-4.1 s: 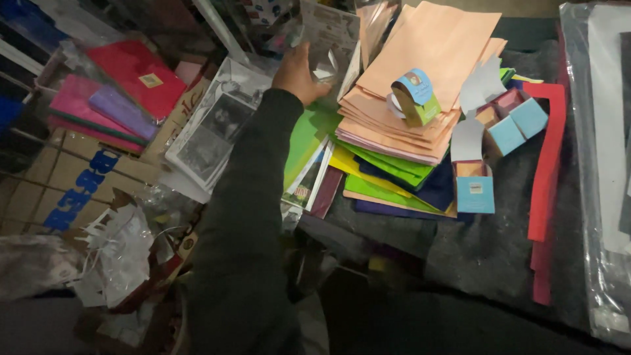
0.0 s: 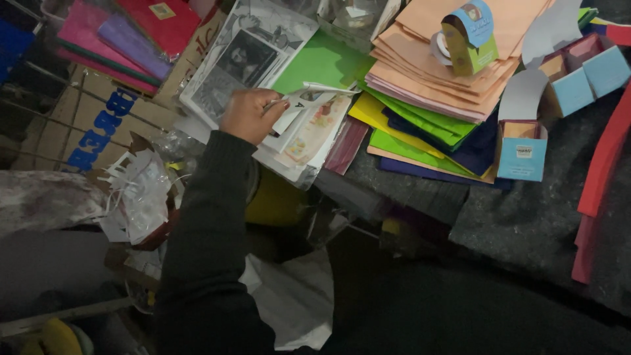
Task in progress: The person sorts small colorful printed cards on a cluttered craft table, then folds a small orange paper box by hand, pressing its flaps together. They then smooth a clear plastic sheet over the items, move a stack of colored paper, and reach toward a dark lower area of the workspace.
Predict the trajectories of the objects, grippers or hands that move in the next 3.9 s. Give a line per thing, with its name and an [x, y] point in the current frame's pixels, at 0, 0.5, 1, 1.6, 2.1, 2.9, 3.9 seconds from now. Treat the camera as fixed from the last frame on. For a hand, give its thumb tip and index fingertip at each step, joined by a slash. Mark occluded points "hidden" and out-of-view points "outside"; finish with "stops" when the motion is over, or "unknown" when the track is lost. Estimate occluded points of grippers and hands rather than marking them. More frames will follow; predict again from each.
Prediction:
stack of paper sheets with green top sheet: [317, 69] [313, 82] [306, 96] [306, 96] [306, 96] hidden hidden
left hand: [285, 104]/[279, 106] [289, 126]/[290, 116] [434, 194]/[418, 185] outside outside outside outside

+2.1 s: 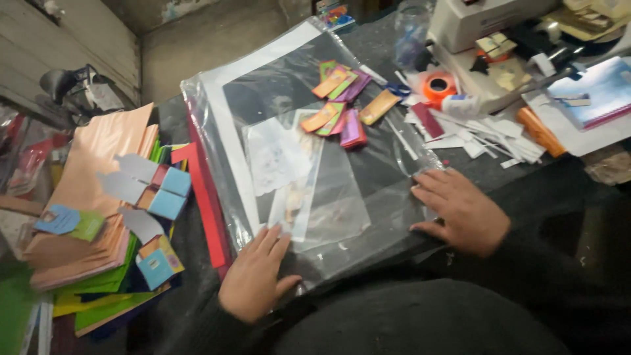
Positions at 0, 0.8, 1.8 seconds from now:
left hand: [298, 280]/[286, 237] [309, 288]/[277, 228] [309, 272]/[289, 227]
right hand: [418, 227]/[415, 190] [408, 217]/[418, 180] [459, 338]/[462, 324]

